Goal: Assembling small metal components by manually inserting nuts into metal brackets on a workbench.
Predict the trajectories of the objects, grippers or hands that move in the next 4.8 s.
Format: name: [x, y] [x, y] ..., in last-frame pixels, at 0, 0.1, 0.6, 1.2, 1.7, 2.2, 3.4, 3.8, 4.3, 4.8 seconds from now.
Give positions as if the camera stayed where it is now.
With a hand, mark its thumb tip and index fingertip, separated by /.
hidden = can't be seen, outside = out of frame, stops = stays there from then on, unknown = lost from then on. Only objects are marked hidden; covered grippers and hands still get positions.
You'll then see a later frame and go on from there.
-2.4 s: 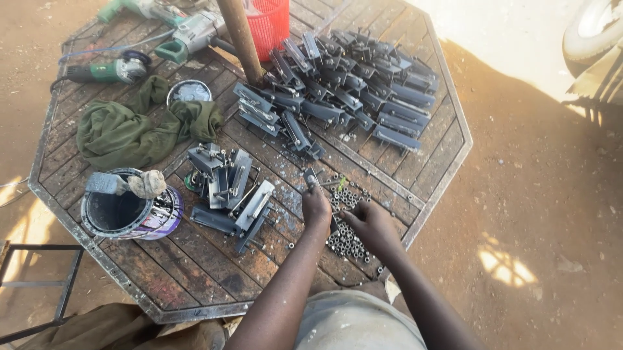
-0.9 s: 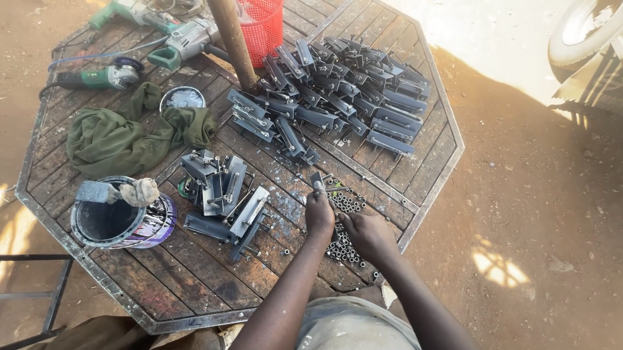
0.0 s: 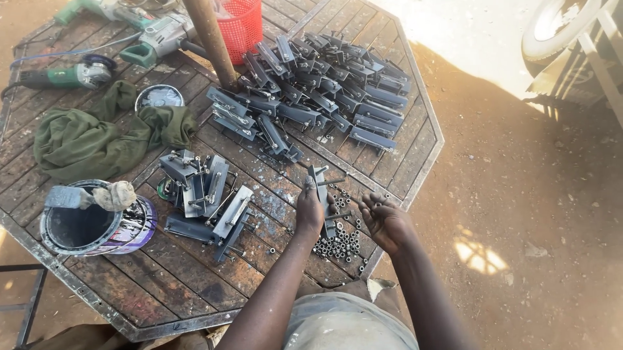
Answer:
grey metal angle bracket with bolts: [322, 201] [324, 201] [332, 204] [332, 200] [333, 199] [333, 196] [335, 192] [340, 190] stops
small steel nut: [378, 204] [374, 202] [366, 191] [362, 189] [363, 189] [362, 189] hidden hidden hidden hidden
left hand: [310, 180]/[329, 187] [314, 178]/[334, 187] [326, 180]/[342, 194] [327, 180]/[340, 191] [327, 179]/[340, 192] [330, 178]/[341, 192] [335, 175]/[345, 194] [340, 176]/[348, 192] [344, 179]/[350, 198] [340, 179]/[348, 197]
right hand: [371, 209]/[370, 195] [375, 199]/[368, 191] [363, 195]/[364, 182] [360, 193]/[359, 184] [359, 194]/[358, 185] [365, 187]/[358, 191] [363, 187]/[361, 213] [370, 182]/[372, 208] [374, 180]/[362, 199] [373, 178]/[366, 209]

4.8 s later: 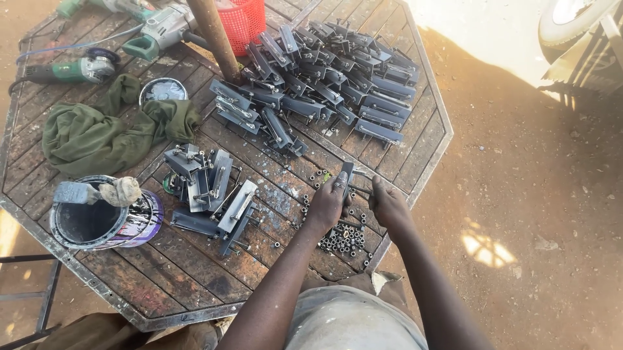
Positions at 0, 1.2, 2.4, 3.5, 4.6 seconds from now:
grey metal angle bracket with bolts: [344, 190] [342, 188] [348, 192] [350, 196] [202, 246]
left hand: [343, 175]/[351, 194] [341, 176]/[350, 196] [348, 180]/[354, 198] [351, 188]/[354, 206] [201, 242]/[196, 241]
right hand: [377, 175]/[369, 206] [388, 181]/[382, 180] [364, 181]/[370, 177] [370, 184]/[376, 195] [328, 210]/[334, 209]

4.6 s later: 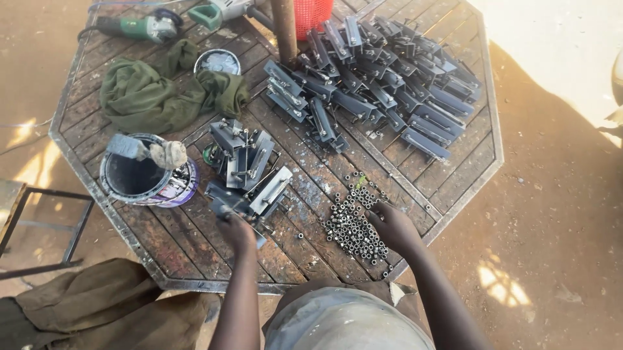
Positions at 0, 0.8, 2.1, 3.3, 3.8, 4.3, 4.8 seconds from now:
grey metal angle bracket with bolts: [425, 145] [425, 145] [425, 145] [417, 136] [404, 163] [389, 186] [381, 187]
left hand: [232, 216]/[226, 214] [406, 205]/[399, 202] [345, 100]/[354, 102] [370, 9]/[394, 15] [355, 80]/[388, 79] [355, 177]/[346, 184] [342, 191]/[350, 192]
right hand: [365, 213]/[369, 213] [412, 193]/[411, 190] [438, 142]/[442, 136] [424, 155]/[429, 145] [419, 173]/[413, 166] [411, 202]/[399, 190] [404, 201]/[383, 179]

